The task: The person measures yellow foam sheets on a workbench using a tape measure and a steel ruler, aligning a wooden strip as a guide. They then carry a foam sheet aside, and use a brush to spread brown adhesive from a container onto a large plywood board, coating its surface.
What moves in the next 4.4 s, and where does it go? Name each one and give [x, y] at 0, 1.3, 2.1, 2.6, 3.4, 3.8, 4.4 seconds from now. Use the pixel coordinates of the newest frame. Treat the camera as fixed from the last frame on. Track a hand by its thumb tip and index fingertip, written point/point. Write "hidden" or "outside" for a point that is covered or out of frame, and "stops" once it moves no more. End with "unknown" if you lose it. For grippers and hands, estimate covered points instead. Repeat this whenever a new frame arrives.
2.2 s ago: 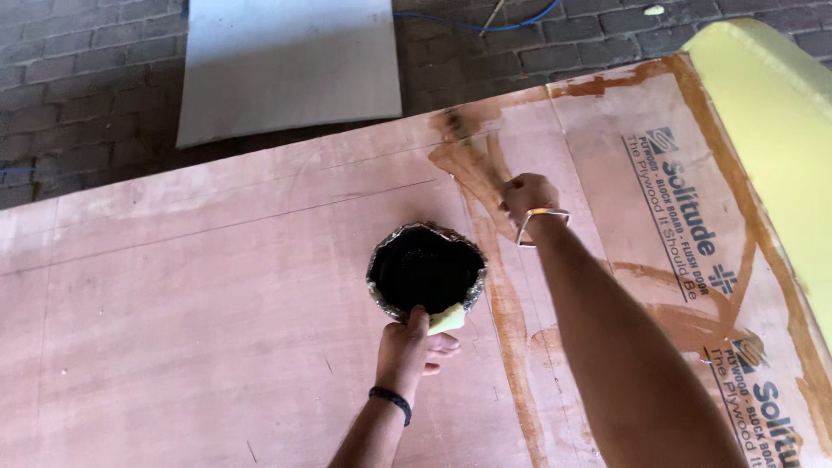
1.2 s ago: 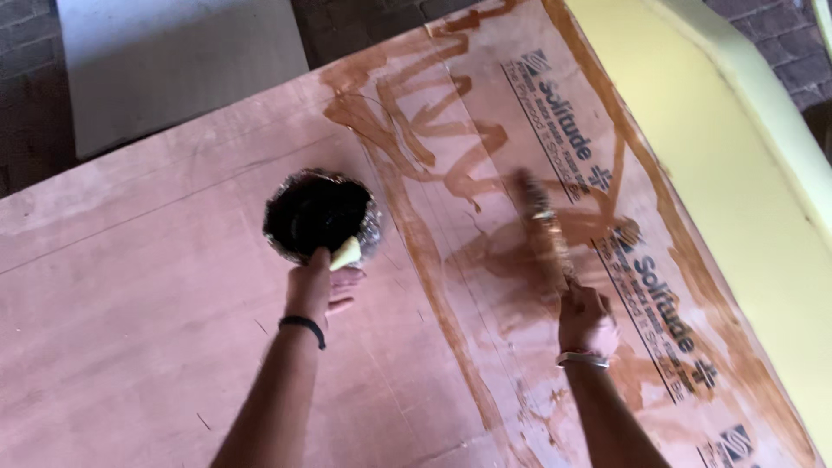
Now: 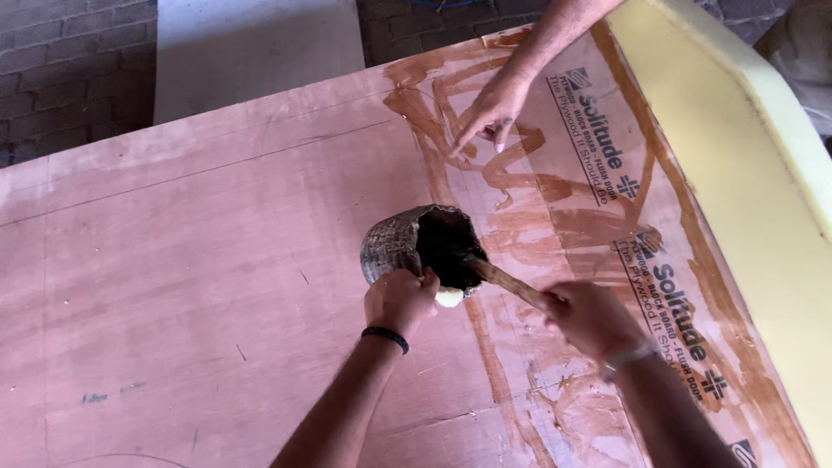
crusty adhesive container with foam grip: [421, 250] [410, 257] [411, 260] [421, 244] [420, 233] [418, 226] [421, 232]
wooden-handled glue brush: [503, 279] [517, 333] [513, 337] [639, 259] [557, 121] [572, 103] [619, 215]
left hand: [435, 268]/[430, 303] [404, 278]/[412, 301] [406, 283]/[414, 306] [417, 259]/[423, 285] [431, 229]/[436, 270] [412, 211]/[421, 253] [420, 218]/[423, 255]
right hand: [541, 299]/[539, 302] [569, 384]/[557, 388] [561, 393]/[548, 393] [631, 285]/[630, 278] [576, 147]/[569, 151] [567, 129]/[570, 125] [628, 262]/[637, 247]

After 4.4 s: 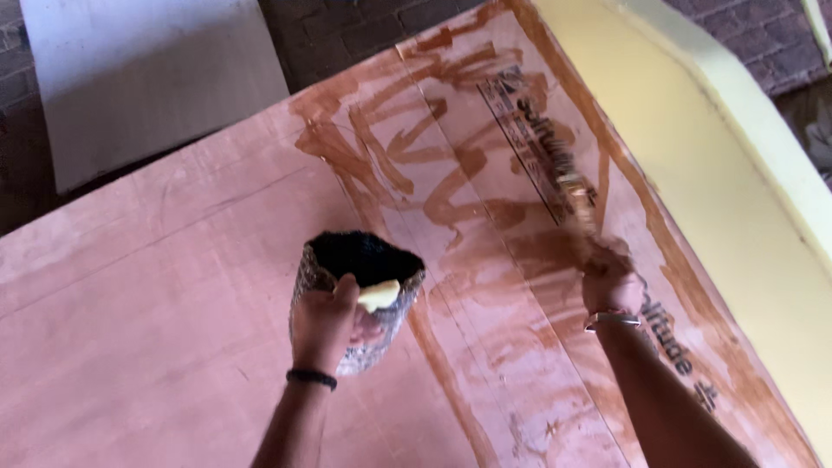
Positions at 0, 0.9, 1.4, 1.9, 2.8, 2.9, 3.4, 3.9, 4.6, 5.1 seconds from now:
crusty adhesive container with foam grip: [356, 294] [376, 314] [374, 320] [337, 292] [213, 295] [212, 293] [224, 300] [228, 295] [318, 277] [456, 329]
wooden-handled glue brush: [577, 208] [568, 372] [496, 346] [459, 241] [323, 141] [287, 168] [387, 169] [369, 146] [543, 157] [643, 351]
left hand: [351, 278]/[363, 320] [393, 338]/[396, 369] [392, 347]/[401, 372] [330, 323]/[359, 335] [210, 323]/[250, 341] [208, 324]/[249, 343] [212, 332]/[251, 348] [217, 328]/[258, 347] [306, 310]/[337, 335] [434, 359]/[448, 398]
right hand: [594, 258]/[600, 240] [617, 446]/[606, 412] [552, 381]/[543, 361] [484, 279]/[479, 275] [340, 172]/[335, 175] [326, 183]/[319, 182] [403, 213]/[404, 206] [395, 182]/[398, 182] [557, 211]/[565, 201] [629, 408]/[638, 397]

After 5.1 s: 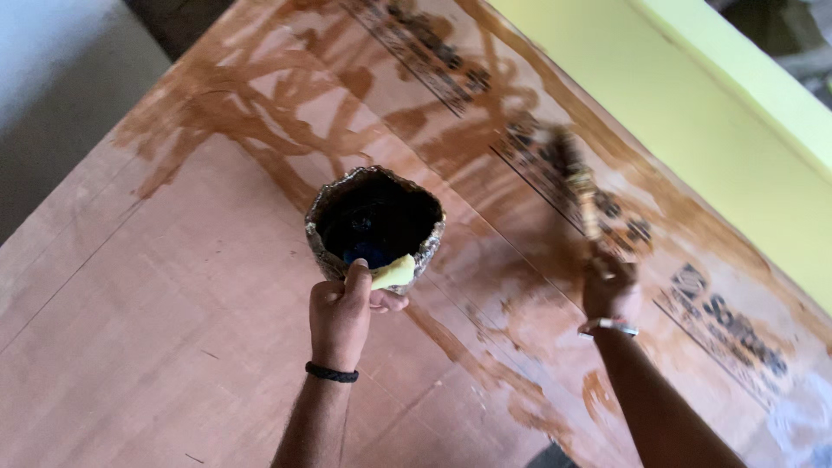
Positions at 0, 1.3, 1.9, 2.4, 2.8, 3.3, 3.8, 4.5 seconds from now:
crusty adhesive container with foam grip: [374, 230] outside outside outside outside outside outside outside
wooden-handled glue brush: [585, 204] outside outside outside outside hidden outside outside
left hand: [361, 264]/[390, 297] outside outside outside outside outside outside outside
right hand: [587, 261]/[593, 248] outside outside outside outside unknown

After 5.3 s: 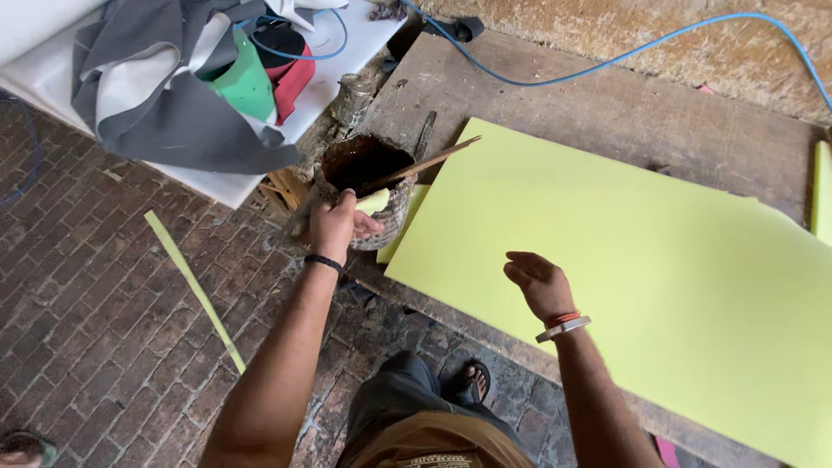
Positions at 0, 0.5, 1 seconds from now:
crusty adhesive container with foam grip: [365, 189] [421, 136] [425, 142]
wooden-handled glue brush: [413, 168] [458, 118] [462, 128]
left hand: [352, 189]/[370, 222] [414, 137]/[426, 164] [451, 221]/[441, 205]
right hand: [509, 269]/[511, 258] [541, 281]/[545, 279] [558, 323]/[562, 324]

